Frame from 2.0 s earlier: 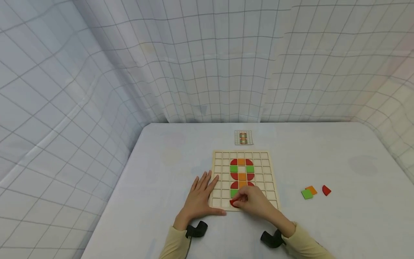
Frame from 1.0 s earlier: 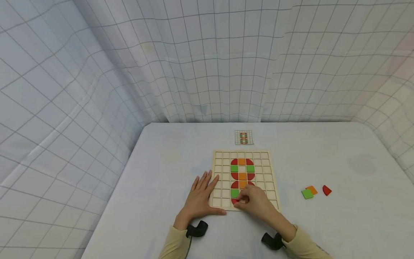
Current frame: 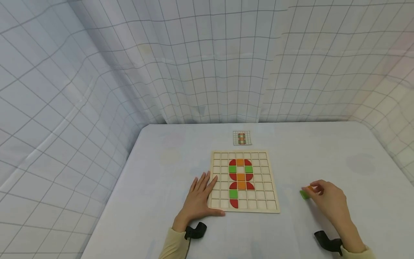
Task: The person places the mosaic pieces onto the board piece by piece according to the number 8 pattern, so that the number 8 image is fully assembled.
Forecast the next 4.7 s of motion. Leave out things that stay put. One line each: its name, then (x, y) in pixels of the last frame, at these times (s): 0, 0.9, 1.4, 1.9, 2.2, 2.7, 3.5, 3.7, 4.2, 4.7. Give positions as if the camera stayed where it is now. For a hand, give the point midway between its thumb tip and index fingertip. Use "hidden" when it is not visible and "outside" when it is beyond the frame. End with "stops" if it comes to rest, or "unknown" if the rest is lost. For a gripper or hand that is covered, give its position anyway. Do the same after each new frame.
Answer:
orange square mosaic piece: (310, 189) (307, 186) (305, 186) (302, 184) (292, 183) (254, 199) (244, 204) stops
right hand: (299, 188) (299, 187) (296, 186) (293, 185) (283, 183) (245, 199) (235, 204) (236, 205) (246, 206) (287, 191)

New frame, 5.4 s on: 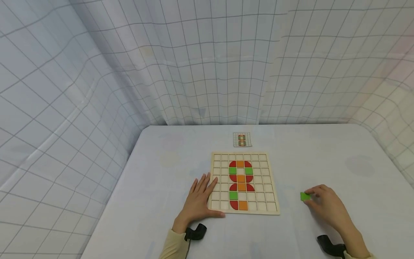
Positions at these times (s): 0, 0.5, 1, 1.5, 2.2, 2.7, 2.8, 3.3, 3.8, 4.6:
green square mosaic piece: (305, 196) (287, 194) (258, 195) (252, 197) stops
red quarter-circle mosaic piece: (325, 192) (325, 192) (325, 192) (325, 192) (325, 192) (325, 192) (325, 192) (325, 192) (319, 192) (307, 191)
right hand: (298, 199) (280, 195) (253, 194) (245, 195) (247, 196) (284, 185) (293, 183) (316, 186) (309, 192) (295, 192)

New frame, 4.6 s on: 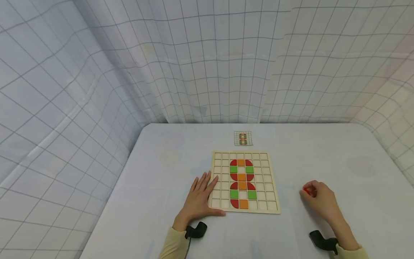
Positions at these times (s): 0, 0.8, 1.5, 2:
red quarter-circle mosaic piece: (308, 191) (268, 196) (253, 203) (253, 204)
right hand: (296, 191) (258, 198) (246, 202) (247, 203)

